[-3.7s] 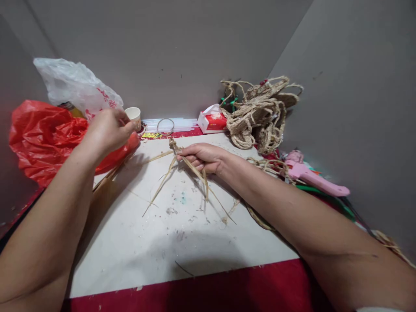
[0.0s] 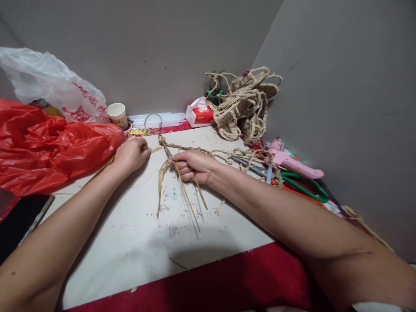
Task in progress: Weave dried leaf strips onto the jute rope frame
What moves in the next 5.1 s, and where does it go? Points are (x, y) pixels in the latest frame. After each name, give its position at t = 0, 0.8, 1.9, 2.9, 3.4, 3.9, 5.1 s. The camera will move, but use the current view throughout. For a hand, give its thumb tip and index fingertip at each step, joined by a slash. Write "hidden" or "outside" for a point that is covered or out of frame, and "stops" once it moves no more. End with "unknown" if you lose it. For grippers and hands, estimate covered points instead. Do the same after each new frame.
thin dried leaf strip: (154, 150) (145, 170) (160, 180) (157, 185) (167, 191) (173, 186) (166, 189)
left hand: (149, 149)/(147, 148) (167, 145)/(165, 152) (168, 153)/(163, 155) (170, 159)/(166, 161) (88, 86)/(92, 87) (159, 143)/(154, 146) (169, 158)/(165, 162)
right hand: (170, 160)/(172, 161) (172, 154)/(173, 156) (167, 154)/(172, 159) (166, 153)/(181, 158) (168, 158)/(180, 162) (167, 154)/(179, 156) (167, 154)/(178, 161)

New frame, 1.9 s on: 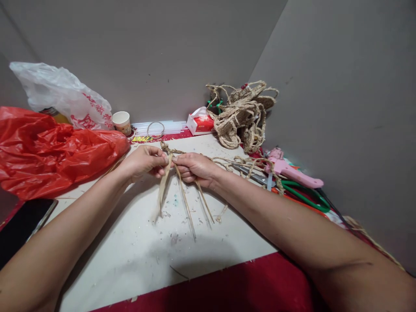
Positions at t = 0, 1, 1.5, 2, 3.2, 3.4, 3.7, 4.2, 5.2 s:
thin dried leaf strip: (162, 186) (159, 191) (169, 198) (175, 193) (168, 196) (169, 196) (170, 194) (179, 194) hidden
left hand: (171, 161)/(166, 162) (173, 166)/(169, 168) (101, 99)/(105, 100) (163, 150)/(158, 154) (172, 165)/(168, 169) (174, 166)/(172, 168) (174, 165)/(169, 166) (173, 164)/(167, 165) (174, 165)/(170, 169)
right hand: (170, 161)/(175, 166) (169, 161)/(184, 165) (171, 165)/(182, 169) (170, 162)/(181, 164) (169, 161)/(180, 168) (170, 160)/(181, 167) (170, 161)/(182, 167) (171, 163)/(184, 164) (172, 166)/(178, 171)

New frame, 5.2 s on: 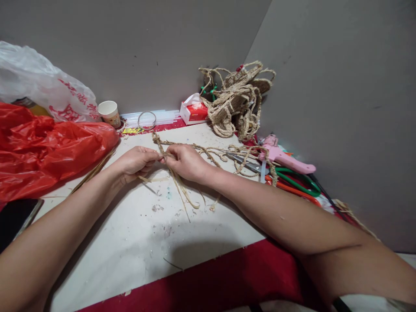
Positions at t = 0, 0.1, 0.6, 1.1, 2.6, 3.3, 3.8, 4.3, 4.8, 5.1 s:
left hand: (164, 158)/(161, 162) (163, 158)/(160, 162) (166, 158)/(153, 164) (166, 156)/(155, 160) (166, 170)/(159, 178) (159, 205)/(150, 210) (173, 198)/(165, 208) (9, 61)/(21, 85) (94, 166)/(94, 169) (70, 207)/(62, 213)
right hand: (163, 159)/(169, 164) (166, 159)/(168, 166) (166, 169)/(168, 177) (165, 144)/(171, 156) (163, 155)/(167, 157) (163, 152)/(170, 151) (163, 153)/(169, 152) (163, 157)/(166, 159) (161, 160)/(164, 163) (160, 161)/(164, 164)

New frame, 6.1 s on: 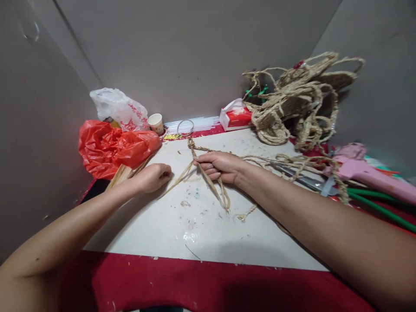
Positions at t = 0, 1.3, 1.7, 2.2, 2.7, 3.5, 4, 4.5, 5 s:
wide brown dried leaf husk: (142, 166) (133, 174) (145, 178) (140, 191) (136, 175) (184, 176) (180, 174) (131, 183) (132, 179)
left hand: (170, 178)/(169, 181) (139, 170)/(137, 168) (146, 164)/(141, 163) (134, 185)/(141, 179) (141, 167)/(143, 167) (196, 159)/(189, 163) (189, 160)/(185, 162) (141, 176)/(134, 176) (197, 169)/(189, 171)
right hand: (194, 160)/(197, 164) (194, 161)/(197, 165) (193, 162)/(197, 164) (194, 162)/(197, 165) (193, 161)/(196, 165) (194, 151)/(198, 159) (193, 161)/(205, 161) stops

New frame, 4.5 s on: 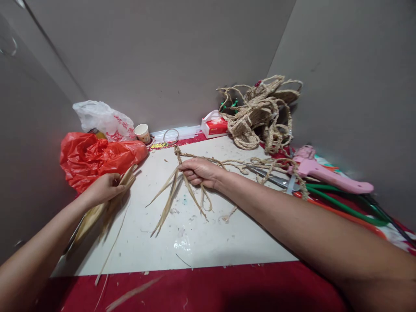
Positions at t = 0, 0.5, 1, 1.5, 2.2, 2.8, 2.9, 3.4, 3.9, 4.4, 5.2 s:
left hand: (129, 188)/(122, 188) (182, 177)/(176, 180) (174, 177)/(171, 177) stops
right hand: (179, 170)/(190, 168) (178, 168)/(188, 168) (176, 170)/(188, 170) (178, 173)/(188, 171) (176, 174)/(188, 172) (179, 178)/(188, 175) (179, 178)/(189, 176) (177, 174)/(189, 171) (176, 171)/(188, 171) (178, 170)/(183, 174) (180, 174)/(183, 179)

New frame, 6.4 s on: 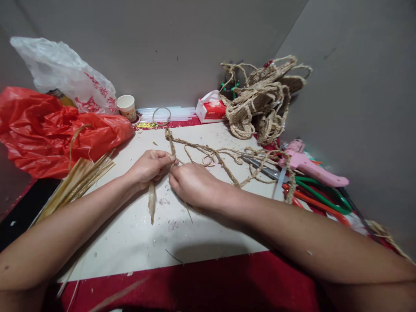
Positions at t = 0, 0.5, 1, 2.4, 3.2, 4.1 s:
right hand: (172, 180)/(177, 188) (170, 152)/(174, 166) (172, 159)/(175, 165) (174, 163)/(174, 167) (175, 169)/(180, 178) (168, 160)/(176, 172)

